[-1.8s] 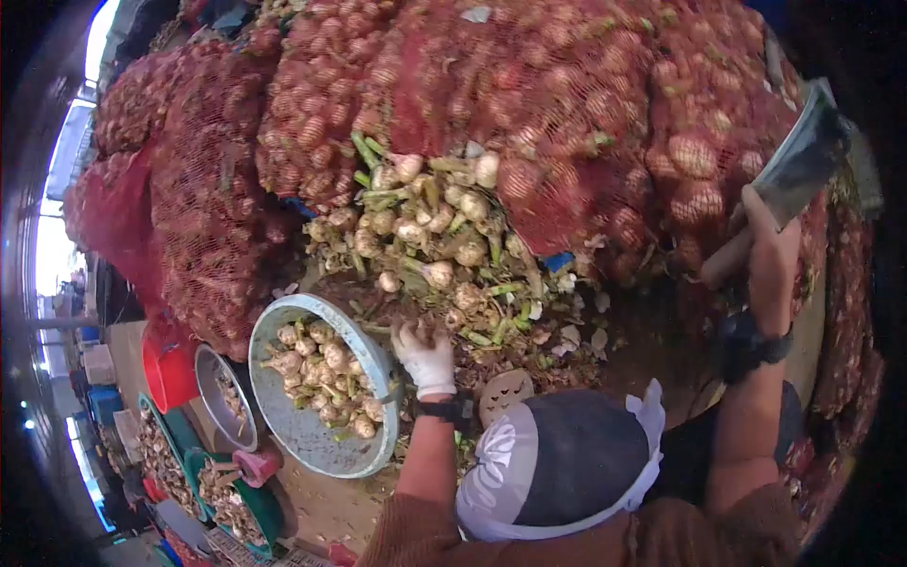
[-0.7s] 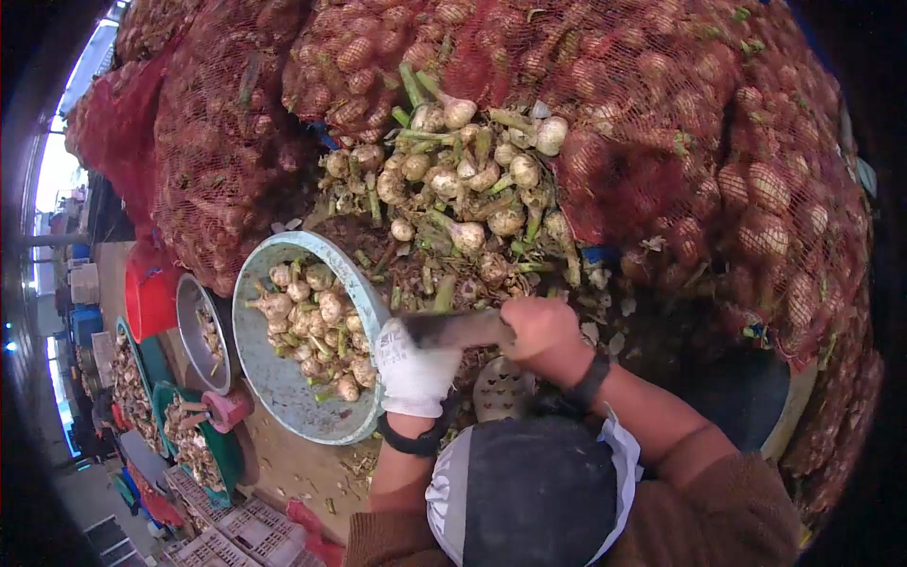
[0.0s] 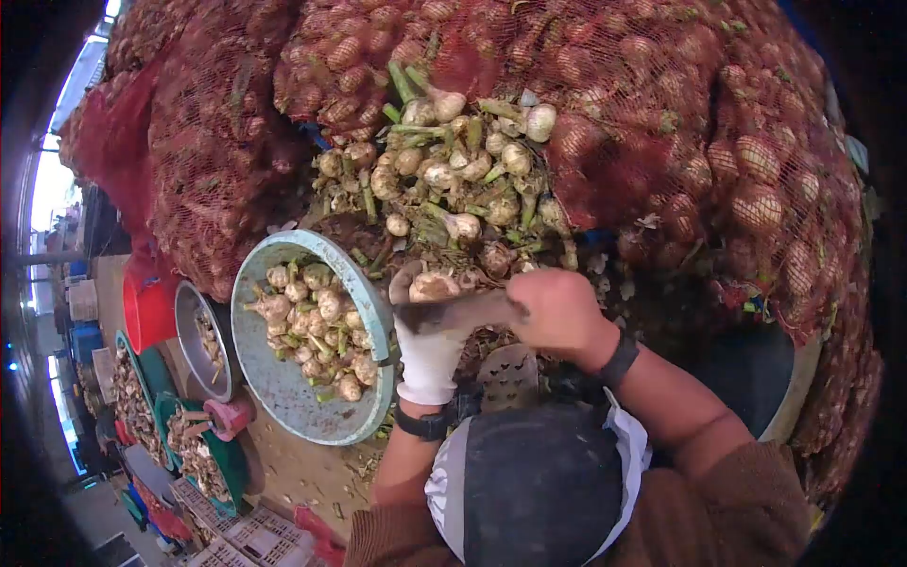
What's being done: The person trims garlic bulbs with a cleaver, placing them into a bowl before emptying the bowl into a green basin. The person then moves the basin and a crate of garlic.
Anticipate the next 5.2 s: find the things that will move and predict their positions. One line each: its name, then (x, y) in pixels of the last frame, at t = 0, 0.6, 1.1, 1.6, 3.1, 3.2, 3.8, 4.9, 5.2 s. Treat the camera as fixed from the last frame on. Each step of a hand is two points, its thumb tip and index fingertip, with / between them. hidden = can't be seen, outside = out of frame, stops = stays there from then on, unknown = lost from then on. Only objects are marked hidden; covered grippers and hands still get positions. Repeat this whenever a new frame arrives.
steel cleaver: (451, 313) (561, 260) (562, 272) (557, 208) (507, 286) (472, 315) (502, 309) (534, 247) (496, 286)
garlic bulb: (432, 289) (332, 334) hidden hidden hidden hidden hidden hidden hidden
garlic bulb: (496, 258) (496, 258) (501, 267) (507, 279) hidden hidden hidden hidden hidden
garlic bulb: (463, 227) (463, 227) (463, 227) (463, 227) (481, 267) (466, 282) (464, 307) hidden hidden
garlic bulb: (398, 224) (398, 224) (398, 224) (398, 224) (398, 224) (398, 224) (398, 224) (394, 224) (435, 275)
left hand: (474, 303)/(427, 267) (360, 319)/(306, 324) (511, 280)/(496, 273) (515, 328)/(490, 277) (495, 287)/(465, 247) (495, 298)/(451, 261) (490, 319)/(455, 291) (414, 236)/(374, 217) (445, 278)/(417, 258)
right hand: (512, 310)/(524, 305) (566, 291)/(570, 282) (562, 296)/(574, 290) (534, 258)/(516, 263) (551, 304)/(561, 299) (532, 314)/(537, 311) (549, 306)/(550, 303) (540, 294)/(543, 282) (527, 297)/(536, 290)

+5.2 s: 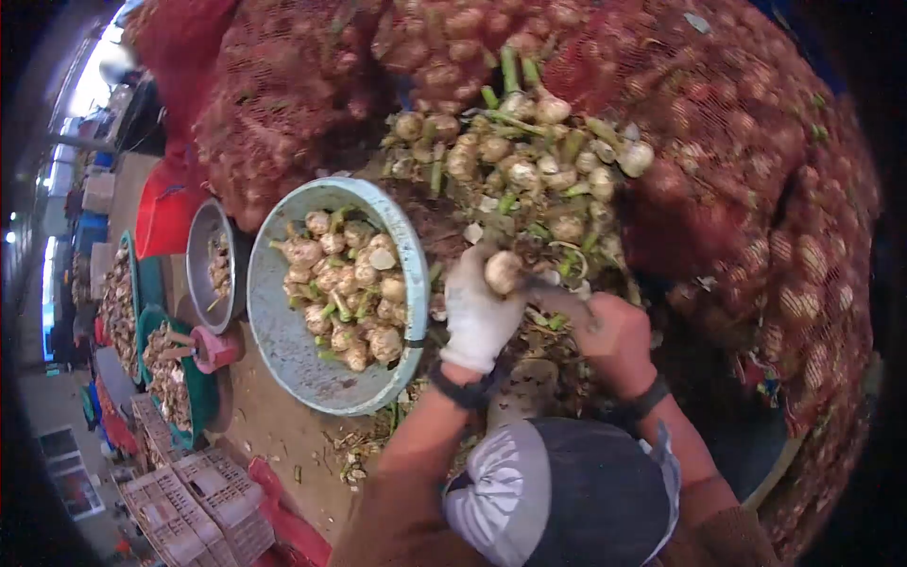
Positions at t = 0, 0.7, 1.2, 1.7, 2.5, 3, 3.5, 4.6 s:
steel cleaver: (556, 301) (524, 326) (497, 346) (568, 297) (594, 235) (596, 246) (593, 261) (546, 235)
light blue plastic bowl: (337, 296) (337, 296) (337, 296) (337, 296) (326, 305) (308, 325) stops
garlic bulb: (503, 271) (476, 320) (488, 308) (484, 327) hidden hidden hidden hidden
left hand: (508, 277)/(488, 248) (503, 322)/(474, 298) (511, 320)/(484, 278) (519, 341)/(483, 305) (422, 368)/(394, 348) (321, 409)/(307, 400) (336, 442)/(333, 436) (491, 340)/(471, 311)
right hand: (583, 320)/(592, 316) (602, 336)/(600, 329) (554, 337)/(568, 339) (583, 330)/(588, 329) (590, 289)/(589, 282) (588, 299)/(591, 292) (579, 313)/(581, 310) (509, 304)/(510, 284)

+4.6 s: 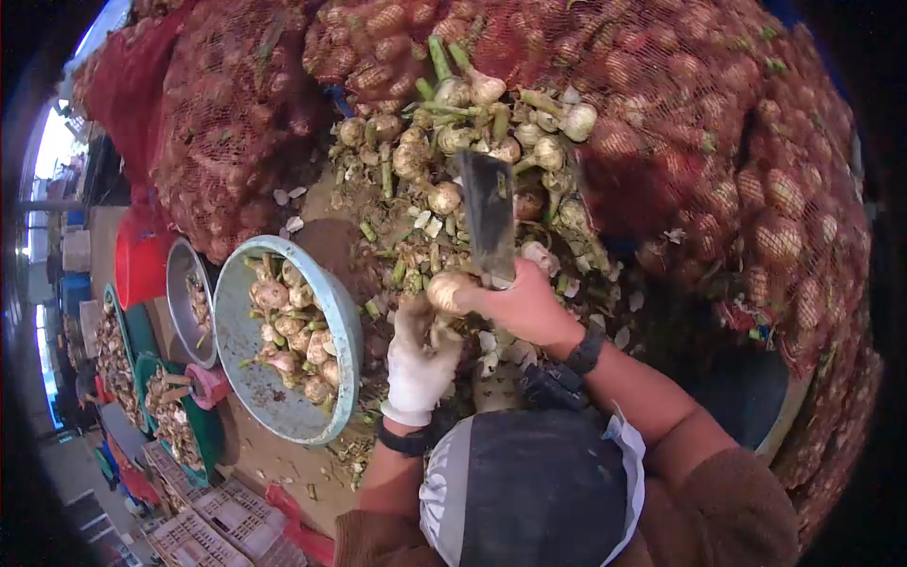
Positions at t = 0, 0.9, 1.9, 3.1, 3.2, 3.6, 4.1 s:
steel cleaver: (489, 215) (539, 250) (473, 237) (583, 188) (569, 185) (454, 322) (549, 269)
garlic bulb: (451, 292) (433, 310) hidden hidden hidden hidden hidden
garlic bulb: (537, 259) (537, 259) (537, 259) (549, 257) (525, 264) (473, 278) (315, 311)
left hand: (456, 330)/(431, 305) (478, 325)/(421, 282) (483, 329)/(460, 282) (522, 327)/(520, 260) (522, 321)/(483, 246) (490, 311)/(493, 290) (337, 299)/(278, 292)
right hand: (462, 292)/(463, 271) (550, 297)/(556, 292) (486, 297)/(492, 287) (549, 247)/(530, 241) (529, 259)/(518, 250) (529, 315)/(537, 310) (563, 286)/(570, 282)

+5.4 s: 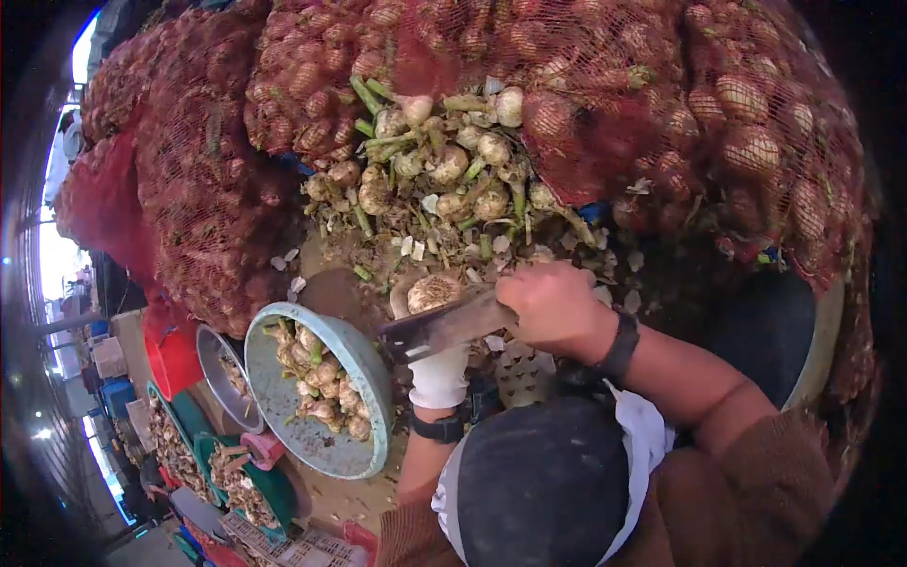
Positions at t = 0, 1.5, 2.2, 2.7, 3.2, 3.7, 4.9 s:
steel cleaver: (442, 326) (428, 314) (443, 307) (522, 268) (528, 243) (511, 210) (516, 218)
garlic bulb: (452, 207) (473, 338) (429, 288) (388, 338) hidden hidden hidden
brownish garlic bulb: hidden (443, 241) (443, 241) (443, 241) (446, 230) (499, 282) (229, 312)
left hand: (462, 301)/(417, 279) (467, 325)/(480, 301) (461, 304)/(417, 266) (416, 323)/(369, 315) (455, 233)/(435, 230) (483, 306)/(468, 281) (251, 298)/(242, 290)
right hand: (511, 311)/(517, 304) (495, 306)/(502, 296) (490, 310)/(492, 294) (547, 283)/(549, 276) (542, 276)/(547, 266) (512, 271)/(504, 273) (522, 264)/(531, 254)

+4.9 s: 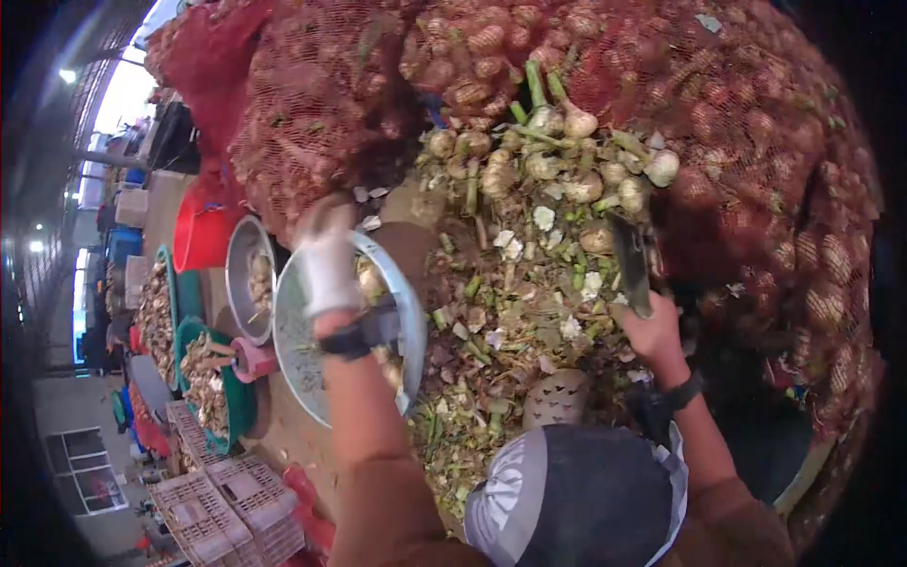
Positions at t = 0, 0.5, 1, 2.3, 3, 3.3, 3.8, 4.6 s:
steel cleaver: (631, 265) (641, 263) (642, 257) (541, 341) (562, 307) (640, 261) (569, 299) (547, 327)
garlic bulb: (497, 179) (503, 190) (502, 207) (563, 296) (450, 304) hidden hidden hidden
garlic bulb: (597, 238) (597, 238) (597, 238) (597, 238) (597, 238) (576, 234) (532, 336) (529, 293)
left hand: (347, 214)/(339, 201) (531, 213)/(503, 206) (422, 187)/(409, 188) (574, 318)/(530, 263) (467, 315)/(416, 278) (593, 241)/(576, 232) (533, 305)/(550, 284) (569, 326)/(531, 263)
right hand: (619, 308)/(626, 302) (628, 307)/(630, 303) (630, 298)/(630, 298) (602, 344)/(611, 339) (615, 330)/(623, 325) (640, 309)/(642, 297) (607, 328)/(616, 324) (589, 338)/(597, 329)

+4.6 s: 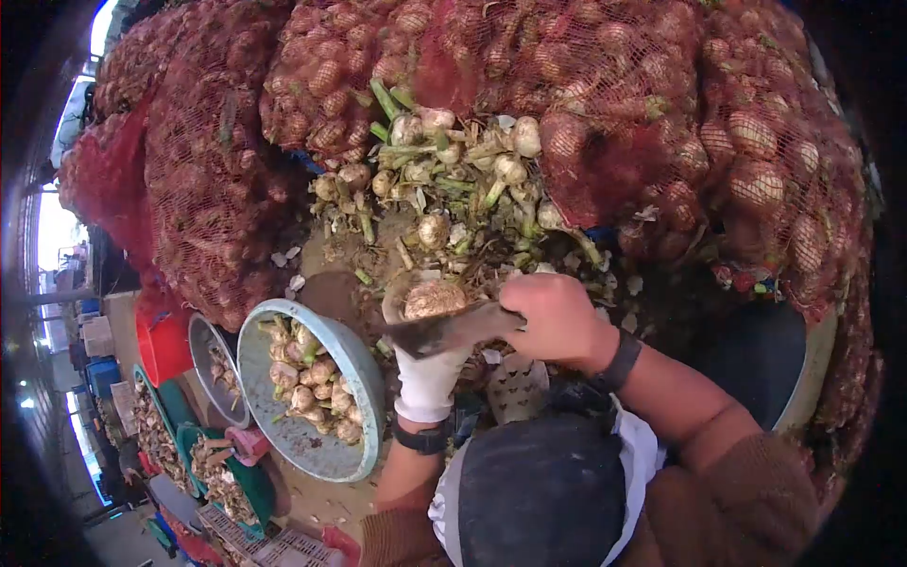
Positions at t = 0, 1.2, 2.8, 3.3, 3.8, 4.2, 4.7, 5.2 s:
steel cleaver: (446, 332) (484, 287) (489, 217) (523, 247) (593, 214) (525, 266) (469, 307) (552, 259)
garlic bulb: (432, 230) (454, 260) hidden hidden hidden hidden hidden hidden
garlic bulb: (509, 169) (509, 169) (482, 323) (309, 363) hidden hidden hidden hidden
garlic bulb: (550, 215) (550, 215) (550, 215) (550, 215) (539, 221) (463, 293) (457, 280) (403, 334)
left hand: (473, 320)/(416, 276) (471, 274)/(437, 242) (504, 330)/(439, 274) (365, 325)/(344, 304) (549, 233)/(540, 225) (485, 303)/(473, 271) (489, 301)/(444, 264) (430, 320)/(390, 301)
right hand: (493, 326)/(500, 314) (535, 297)/(546, 292) (486, 292)/(481, 289) (545, 289)/(551, 283) (586, 257)/(590, 251) (540, 296)/(543, 293) (519, 309)/(526, 301) (566, 288)/(570, 286)

